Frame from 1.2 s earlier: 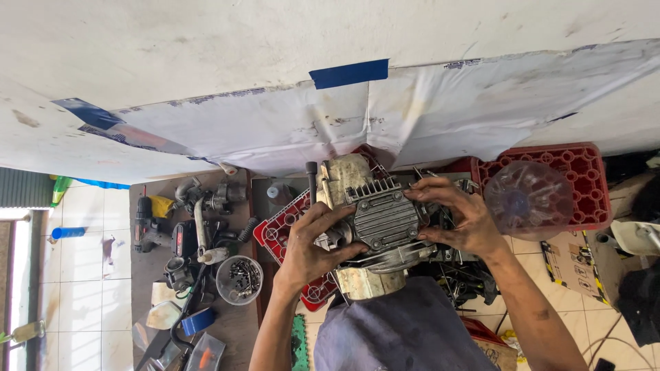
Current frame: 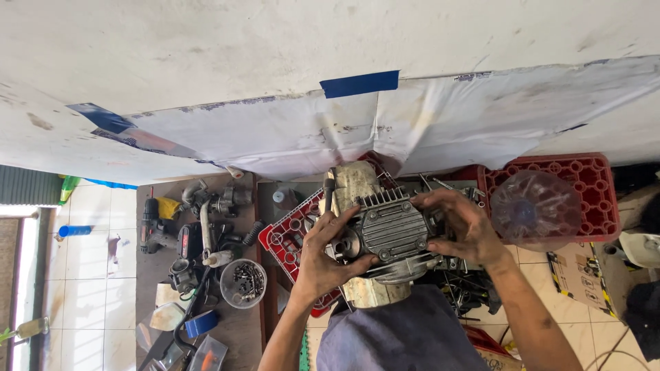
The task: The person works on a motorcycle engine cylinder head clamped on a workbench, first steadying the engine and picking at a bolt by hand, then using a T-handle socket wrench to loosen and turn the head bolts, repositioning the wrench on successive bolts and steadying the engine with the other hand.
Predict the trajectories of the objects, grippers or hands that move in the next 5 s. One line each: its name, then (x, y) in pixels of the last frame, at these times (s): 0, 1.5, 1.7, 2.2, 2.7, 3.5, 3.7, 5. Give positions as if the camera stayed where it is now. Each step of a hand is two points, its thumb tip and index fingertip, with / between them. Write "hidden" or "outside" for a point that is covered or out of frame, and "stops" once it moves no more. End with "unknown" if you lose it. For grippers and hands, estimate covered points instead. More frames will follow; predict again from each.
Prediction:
finned metal cylinder head cover: (393, 230) (399, 228) (395, 228) (397, 224) (394, 225) (397, 225) (396, 225) (425, 223)
dark T-handle socket wrench: (328, 211) (324, 211) (325, 214) (323, 210) (329, 200) (333, 200) (333, 201) (334, 194)
left hand: (375, 261)/(361, 207) (376, 256)/(362, 219) (377, 256)/(362, 222) (377, 257)/(357, 207) (376, 259)/(364, 206) (379, 260)/(366, 205) (379, 260)/(364, 205) (394, 270)/(384, 207)
right hand: (429, 243)/(428, 203) (407, 263)/(389, 190) (397, 267)/(391, 189) (409, 264)/(391, 194) (424, 253)/(419, 206) (429, 251)/(420, 203) (429, 252)/(421, 203) (461, 234)/(458, 196)

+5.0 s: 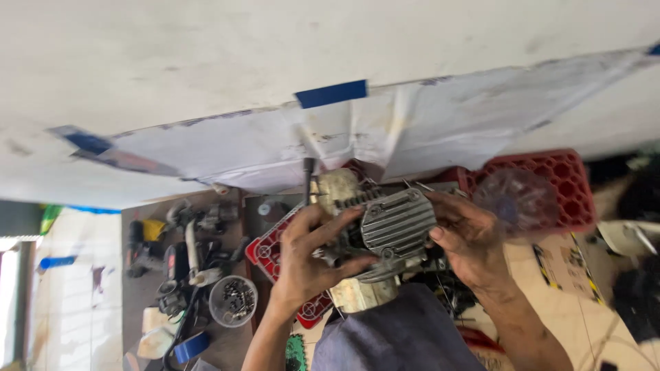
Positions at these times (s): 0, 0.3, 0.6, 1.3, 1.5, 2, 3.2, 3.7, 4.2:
finned metal cylinder head cover: (397, 222) (393, 240) (342, 243) (212, 343) (199, 341) (226, 312) stops
dark T-handle socket wrench: (308, 202) (313, 214) (259, 247) outside outside (210, 362) (234, 276) (289, 229) (284, 229)
left hand: (372, 270)/(356, 209) (371, 267)/(358, 228) (315, 268)/(302, 259) outside (193, 370)/outside (214, 329)/(214, 333) (267, 275)/(264, 268) (324, 238)/(326, 225) (318, 232)/(322, 221)
right hand: (432, 230)/(427, 194) (432, 256)/(428, 217) (372, 257)/(366, 209) (212, 331)/(210, 309) (198, 324)/(200, 310) (231, 298)/(232, 292) (324, 211)/(316, 203) (401, 207)/(386, 188) (386, 194)/(381, 188)

